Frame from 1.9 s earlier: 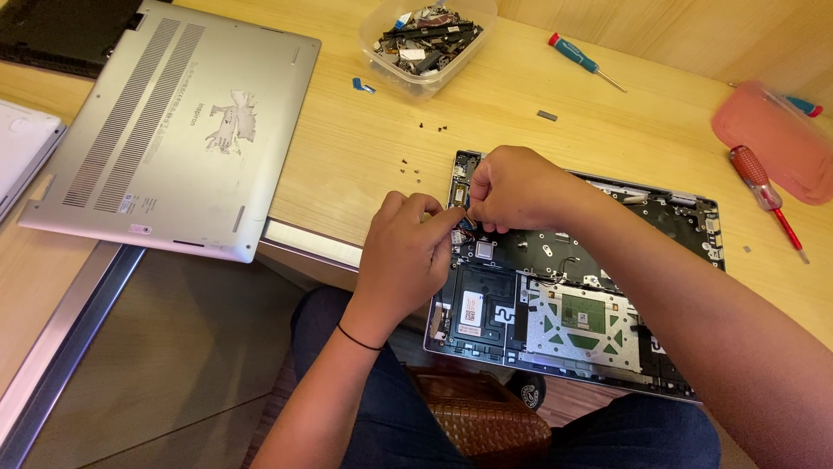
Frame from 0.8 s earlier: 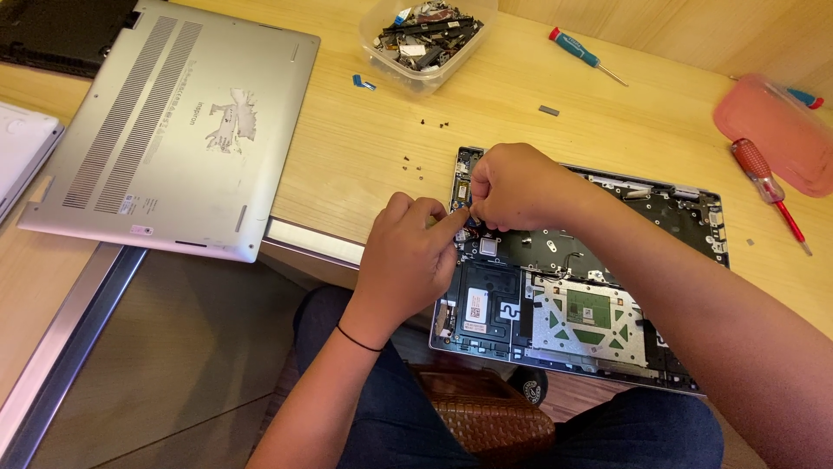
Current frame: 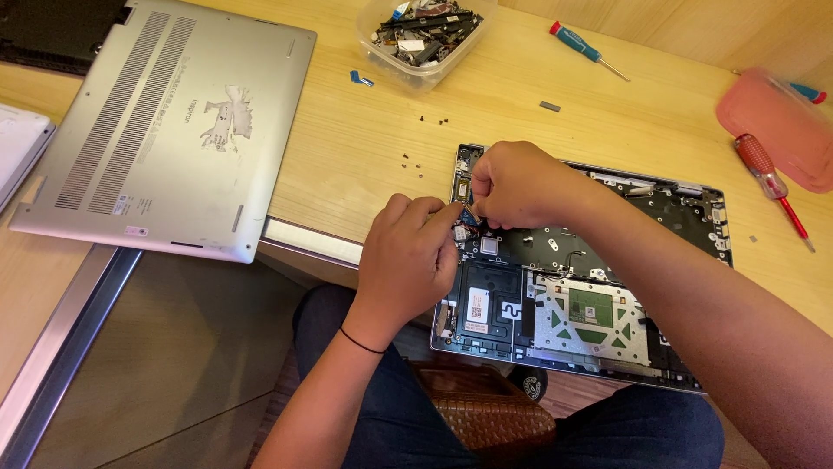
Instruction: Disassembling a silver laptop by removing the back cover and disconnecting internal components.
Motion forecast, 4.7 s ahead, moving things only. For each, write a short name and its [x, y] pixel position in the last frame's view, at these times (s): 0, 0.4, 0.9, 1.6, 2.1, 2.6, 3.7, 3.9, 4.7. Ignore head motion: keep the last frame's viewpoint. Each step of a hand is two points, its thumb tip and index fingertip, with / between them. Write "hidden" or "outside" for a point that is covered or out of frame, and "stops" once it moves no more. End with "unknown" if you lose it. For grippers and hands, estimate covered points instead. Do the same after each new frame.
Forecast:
left hand: [447, 234]/[459, 209] [447, 235]/[459, 210] [448, 236]/[458, 209] [448, 237]/[458, 211] [447, 237]/[457, 211] [444, 236]/[454, 215] [435, 231]/[446, 218] [437, 233]/[444, 220] [441, 247]/[435, 220]

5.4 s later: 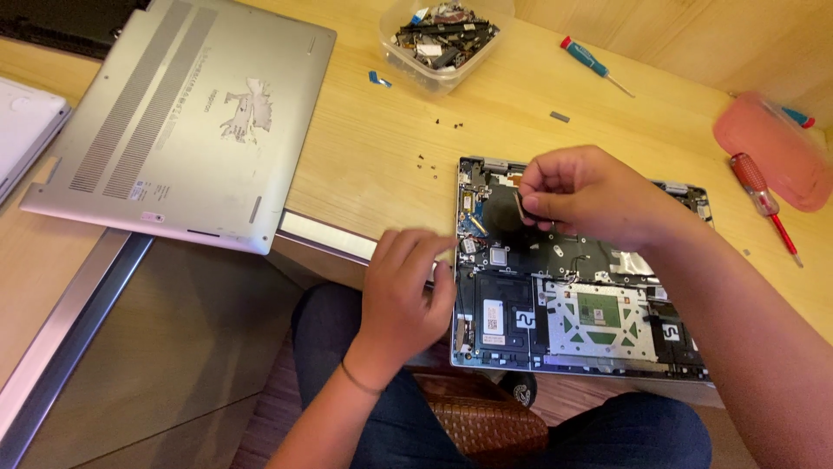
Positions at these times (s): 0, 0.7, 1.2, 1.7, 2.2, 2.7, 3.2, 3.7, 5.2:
flat cable with metal connector: [521, 207] [611, 355] [636, 373] [662, 392] [634, 381] [640, 392] [608, 417] [567, 375] [478, 229]
left hand: [443, 268]/[459, 247] [617, 351]/[621, 337] [644, 375]/[635, 358] [658, 389]/[660, 392] [646, 386]/[647, 396] [635, 387]/[631, 381] [613, 411]/[600, 384] [548, 358]/[544, 347] [462, 252]/[468, 222]
right hand: [524, 209]/[525, 210] [594, 345]/[585, 332] [640, 386]/[624, 352] [653, 397]/[666, 385] [619, 386]/[602, 374] [623, 400]/[613, 379] [602, 407]/[612, 417] [572, 387]/[591, 403] [486, 224]/[484, 226]

